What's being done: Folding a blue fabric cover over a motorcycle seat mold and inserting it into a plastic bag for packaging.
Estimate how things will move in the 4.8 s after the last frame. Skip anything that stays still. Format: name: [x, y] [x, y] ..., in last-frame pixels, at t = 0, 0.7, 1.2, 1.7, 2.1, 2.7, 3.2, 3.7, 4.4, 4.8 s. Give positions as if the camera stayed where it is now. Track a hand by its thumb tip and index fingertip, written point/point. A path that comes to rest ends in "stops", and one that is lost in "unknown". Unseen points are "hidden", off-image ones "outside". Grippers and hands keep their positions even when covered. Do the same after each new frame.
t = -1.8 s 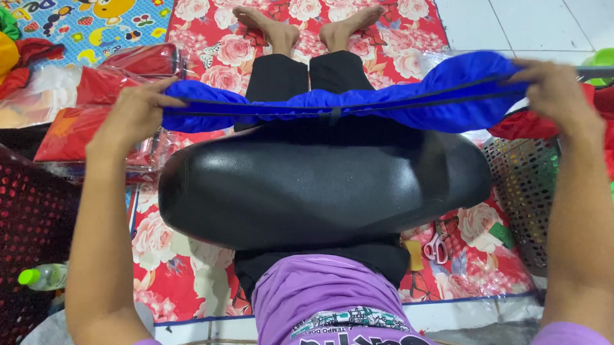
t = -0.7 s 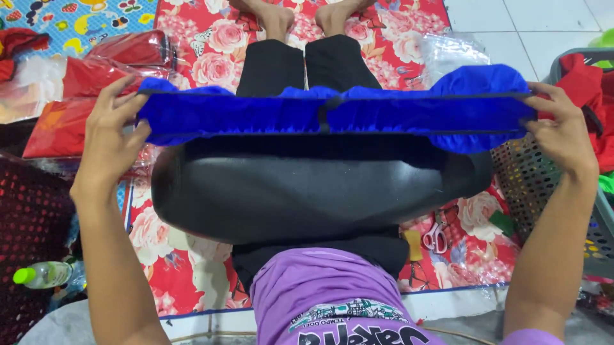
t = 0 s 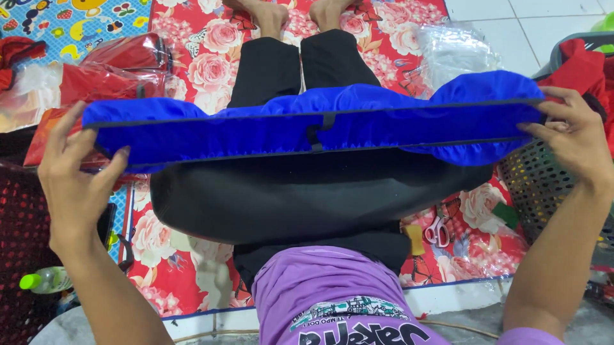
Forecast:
blue fabric seat cover: [317, 122] [317, 137] [319, 136] [314, 137] [313, 136] [312, 137] [312, 138] [315, 140] [316, 139] [295, 137]
left hand: [122, 150]/[102, 141] [145, 199]/[150, 198] [148, 204]/[157, 207] [148, 208]/[158, 207] [150, 213]/[154, 206] [150, 216]/[153, 210] [142, 215]/[127, 219] [147, 216]/[143, 214] [140, 211]/[143, 211] [99, 177]/[98, 183]
right hand: [521, 126]/[526, 106] [468, 177]/[460, 181] [322, 170]/[321, 173] [322, 166]/[324, 176] [316, 179]/[314, 176] [310, 182]/[315, 185] [312, 184]/[310, 185] [313, 184]/[310, 180] [308, 184]/[309, 185] [305, 179]/[307, 177]

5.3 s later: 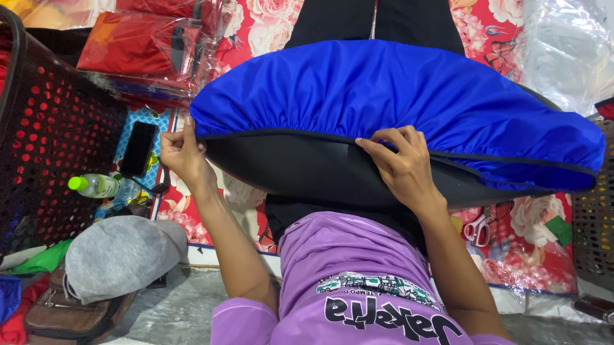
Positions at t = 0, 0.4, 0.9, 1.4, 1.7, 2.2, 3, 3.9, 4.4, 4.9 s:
blue fabric seat cover: [389, 100] [386, 100] [390, 101] [389, 99] [392, 98] [387, 103] [381, 99] [374, 101] stops
left hand: [188, 118]/[187, 137] [178, 116]/[173, 130] [221, 141]/[187, 141] [275, 132]/[278, 127] [276, 138]/[275, 135] [361, 156]/[369, 145] [381, 158]/[387, 150] [381, 157]/[387, 151] [381, 156]/[387, 150] [389, 160]/[391, 150]
right hand: [369, 145]/[361, 145] [369, 146]/[359, 147] [370, 146]/[359, 147] [367, 144]/[360, 146] [368, 144]/[362, 145] [373, 151]/[370, 149] [552, 178]/[561, 175] [547, 189]/[563, 182] [566, 197]/[565, 190] [548, 191]/[561, 189]

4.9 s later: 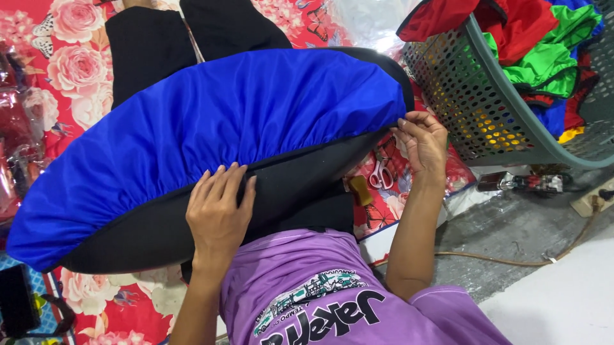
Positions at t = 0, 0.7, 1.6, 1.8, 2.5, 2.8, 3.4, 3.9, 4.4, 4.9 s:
blue fabric seat cover: [211, 127] [207, 127] [215, 123] [215, 126] [223, 122] [212, 126] [171, 158] [175, 152] [171, 154] [151, 152]
left hand: [250, 177]/[244, 168] [320, 134]/[320, 135] [326, 156]/[329, 144] [301, 167]/[301, 152] [30, 272]/[48, 260] [42, 266]/[53, 267] outside outside outside outside
right hand: [400, 122]/[407, 116] [397, 123]/[404, 116] [406, 124]/[419, 114] [404, 123]/[413, 116] [294, 156]/[290, 154] [291, 154]/[288, 153] [262, 168]/[258, 168] [170, 213]/[173, 217] [176, 215]/[176, 213] [115, 249]/[107, 207]

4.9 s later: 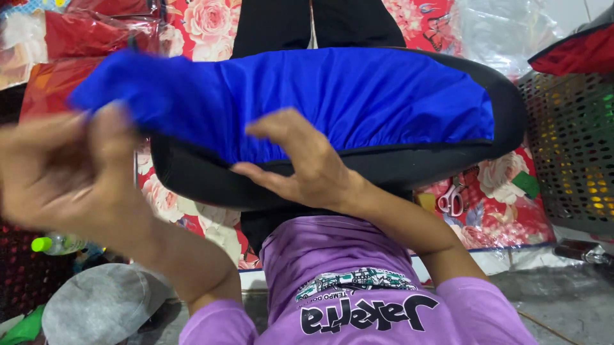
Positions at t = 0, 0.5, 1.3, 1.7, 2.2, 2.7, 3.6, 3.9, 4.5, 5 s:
blue fabric seat cover: [297, 98] [373, 67] [386, 100] [380, 99] [381, 98] [380, 99] [383, 100] [362, 112] [358, 110] [355, 110]
left hand: [107, 100]/[83, 125] [360, 138]/[317, 110] [323, 153]/[322, 152] [322, 154]/[320, 153] [324, 155]/[321, 154] [322, 155]/[319, 154] [318, 157]/[318, 158] [300, 178]/[291, 181] [266, 63]/[256, 47] [274, 53]/[251, 71]
right hand: [238, 170]/[251, 132] [459, 36]/[496, 26] [514, 133]/[513, 135] [493, 132]/[500, 134] [489, 129]/[499, 132] [482, 136]/[490, 135] [481, 140]/[484, 141] [469, 140]/[477, 146] [466, 139]/[477, 141] [467, 139]/[476, 140]

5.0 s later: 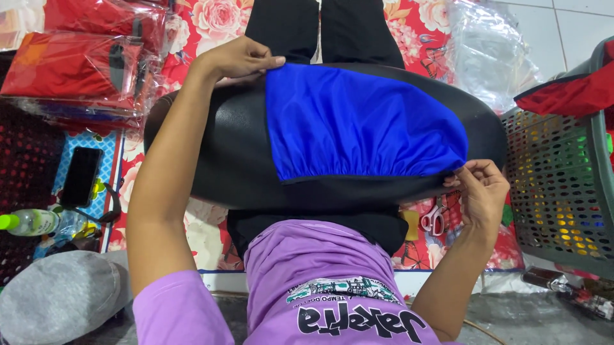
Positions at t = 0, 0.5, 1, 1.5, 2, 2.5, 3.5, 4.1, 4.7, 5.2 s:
blue fabric seat cover: [357, 125] [356, 125] [359, 124] [347, 112] [331, 121] [329, 124] [335, 134] [330, 128] stops
left hand: [286, 60]/[261, 73] [266, 48]/[257, 48] [277, 181]/[281, 189] [259, 101]/[252, 104] [268, 119]/[276, 103] [317, 203]/[347, 190] [321, 177]/[313, 166] [332, 125]/[314, 142] [329, 122]/[316, 145] [327, 130]/[309, 132]
right hand: [456, 164]/[465, 167] [456, 168]/[463, 168] [457, 167]/[468, 168] [426, 194]/[438, 186] [339, 232]/[346, 208] [333, 241]/[340, 222] [362, 167]/[358, 165] [352, 130]/[352, 140] [344, 150]/[356, 114] [351, 131]/[343, 125]

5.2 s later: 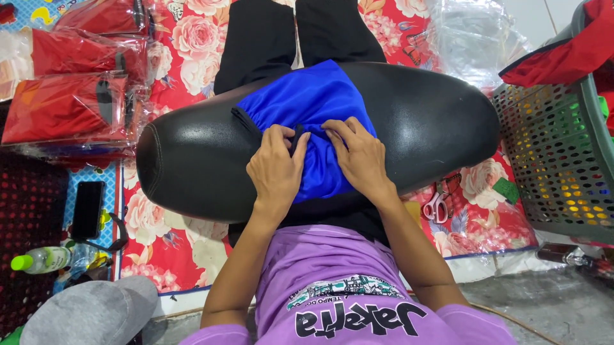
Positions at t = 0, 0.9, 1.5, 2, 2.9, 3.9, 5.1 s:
blue fabric seat cover: [309, 127] [305, 119] [308, 122] [305, 126] [307, 159] [322, 168] [326, 167]
left hand: [306, 134]/[288, 138] [332, 171]/[325, 136] [344, 198]/[332, 154] [306, 180]/[318, 168] [276, 197]/[282, 184] [293, 149]/[280, 144] [286, 142]/[270, 159]
right hand: [330, 131]/[321, 127] [313, 175]/[314, 148] [326, 208]/[325, 146] [325, 200]/[329, 147] [352, 216]/[347, 207] [383, 140]/[383, 177] [379, 128]/[376, 138]

